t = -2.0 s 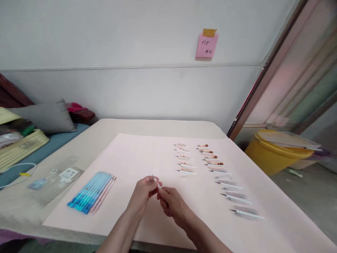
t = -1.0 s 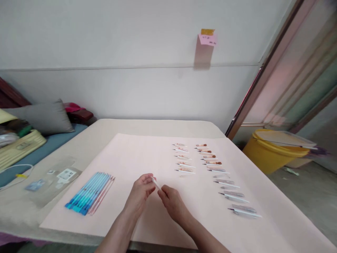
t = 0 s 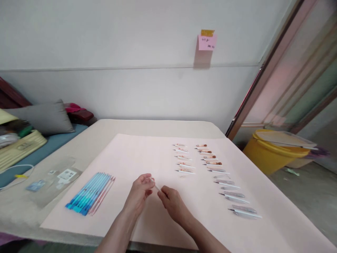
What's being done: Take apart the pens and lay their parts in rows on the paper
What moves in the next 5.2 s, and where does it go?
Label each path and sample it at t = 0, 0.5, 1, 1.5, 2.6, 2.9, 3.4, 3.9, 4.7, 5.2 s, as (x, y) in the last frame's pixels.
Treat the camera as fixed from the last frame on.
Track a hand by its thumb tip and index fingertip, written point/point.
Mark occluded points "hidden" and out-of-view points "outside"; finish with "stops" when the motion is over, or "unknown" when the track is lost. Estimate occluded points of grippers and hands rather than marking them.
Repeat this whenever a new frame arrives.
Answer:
left hand: (154, 181)/(151, 175) (155, 181)/(152, 176) (156, 183)/(154, 177) (158, 184)/(155, 178) (146, 176)/(145, 177) (157, 183)/(156, 184) (160, 187)/(159, 189) (147, 178)/(146, 181) (159, 184)/(159, 186) (163, 186)/(161, 188)
right hand: (161, 191)/(164, 201) (161, 191)/(164, 201) (160, 192)/(163, 202) (160, 191)/(164, 201) (162, 189)/(161, 197) (163, 188)/(162, 196) (163, 191)/(159, 194) (166, 186)/(166, 186) (163, 189)/(158, 184) (166, 189)/(162, 183)

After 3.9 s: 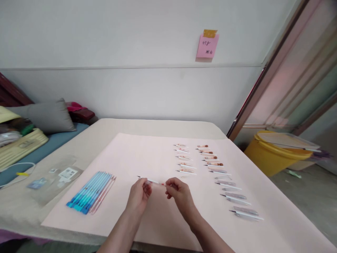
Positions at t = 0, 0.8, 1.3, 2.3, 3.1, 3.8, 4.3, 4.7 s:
pink and white pen: (154, 183) (160, 186) (165, 187) (186, 182) stops
pink and white pen: (105, 195) (105, 195) (105, 195) (105, 195) (105, 195) hidden hidden (126, 191)
left hand: (149, 178)/(147, 181) (160, 183)/(160, 186) (164, 186)/(163, 188) (162, 187)/(161, 188) (142, 176)/(141, 177) (116, 178)/(115, 182) (118, 183)/(117, 184) (128, 180)/(129, 179)
right hand: (167, 186)/(167, 186) (164, 189)/(159, 184) (167, 189)/(163, 183) (195, 181)/(189, 177) (171, 200)/(167, 202) (173, 199)/(170, 202) (173, 199)/(169, 202) (170, 199)/(167, 202)

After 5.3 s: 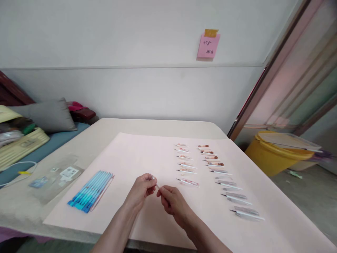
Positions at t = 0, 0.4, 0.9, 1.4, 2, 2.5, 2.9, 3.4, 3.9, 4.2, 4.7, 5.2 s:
left hand: (157, 180)/(154, 182) (158, 180)/(154, 183) (159, 179)/(157, 179) (158, 180)/(156, 173) (157, 179)/(155, 171) (158, 180)/(157, 174) (158, 180)/(157, 176) (159, 180)/(158, 177) stops
right hand: (161, 188)/(159, 196) (162, 189)/(163, 198) (163, 188)/(162, 197) (163, 189)/(162, 198) (164, 188)/(162, 196) (164, 189)/(162, 198) (164, 189)/(163, 199) (164, 189)/(163, 199) (164, 189)/(165, 201) (163, 190)/(165, 202) (163, 190)/(165, 202) (164, 187)/(160, 192)

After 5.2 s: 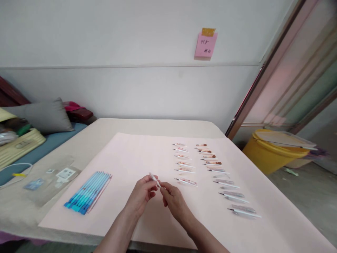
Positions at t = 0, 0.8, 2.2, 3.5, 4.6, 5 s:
left hand: (158, 182)/(158, 178) (155, 178)/(157, 182) (147, 177)/(144, 177) (161, 187)/(159, 187) (152, 180)/(151, 180) (157, 185)/(157, 186)
right hand: (161, 187)/(158, 192) (161, 189)/(157, 196) (164, 191)/(158, 189) (166, 193)/(161, 192) (166, 188)/(160, 188) (169, 181)/(165, 181)

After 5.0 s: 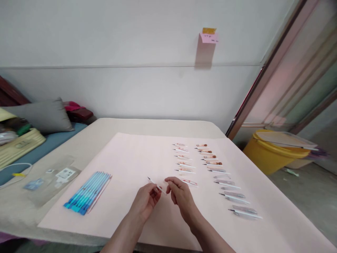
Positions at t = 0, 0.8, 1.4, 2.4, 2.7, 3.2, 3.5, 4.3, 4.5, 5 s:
pink and white pen: (157, 186) (165, 194) (164, 191) (155, 186) (156, 186) (161, 190) (171, 193) (189, 197) (190, 198) (193, 195)
pink and white pen: (100, 194) (100, 194) (100, 194) (100, 194) (100, 194) (100, 194) (100, 194) (100, 194) (100, 194) (107, 194)
left hand: (157, 186)/(157, 186) (166, 190)/(165, 190) (168, 192)/(168, 190) (157, 184)/(156, 184) (159, 185)/(158, 184) (168, 192)/(166, 190) (169, 197)/(167, 197) (151, 193)/(147, 191) (151, 193)/(148, 192) (116, 172)/(117, 171)
right hand: (169, 182)/(165, 181) (166, 182)/(163, 182) (163, 184)/(160, 190) (160, 185)/(155, 185) (160, 188)/(157, 187) (166, 198)/(166, 192) (177, 200)/(176, 193) (203, 198)/(194, 191) (204, 197)/(196, 189) (185, 206)/(182, 207)

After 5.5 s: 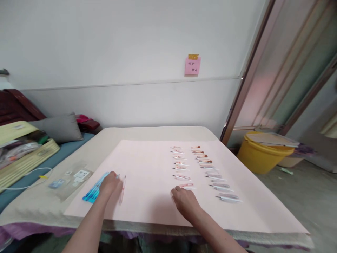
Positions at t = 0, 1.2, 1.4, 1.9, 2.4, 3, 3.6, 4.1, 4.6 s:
pink and white pen: (123, 189) (159, 182) (160, 180) (160, 181) stops
left hand: (119, 180)/(118, 179) (158, 174)/(157, 179) (157, 174)/(158, 172) (158, 175)/(156, 171) (156, 174)/(156, 174) (157, 175)/(156, 172) stops
right hand: (176, 195)/(175, 196) (160, 182)/(163, 191) (162, 183)/(164, 191) (163, 184)/(165, 192) (163, 185)/(165, 192) (163, 185)/(164, 192) (163, 185)/(164, 191) (163, 183)/(160, 185) (163, 184)/(159, 183)

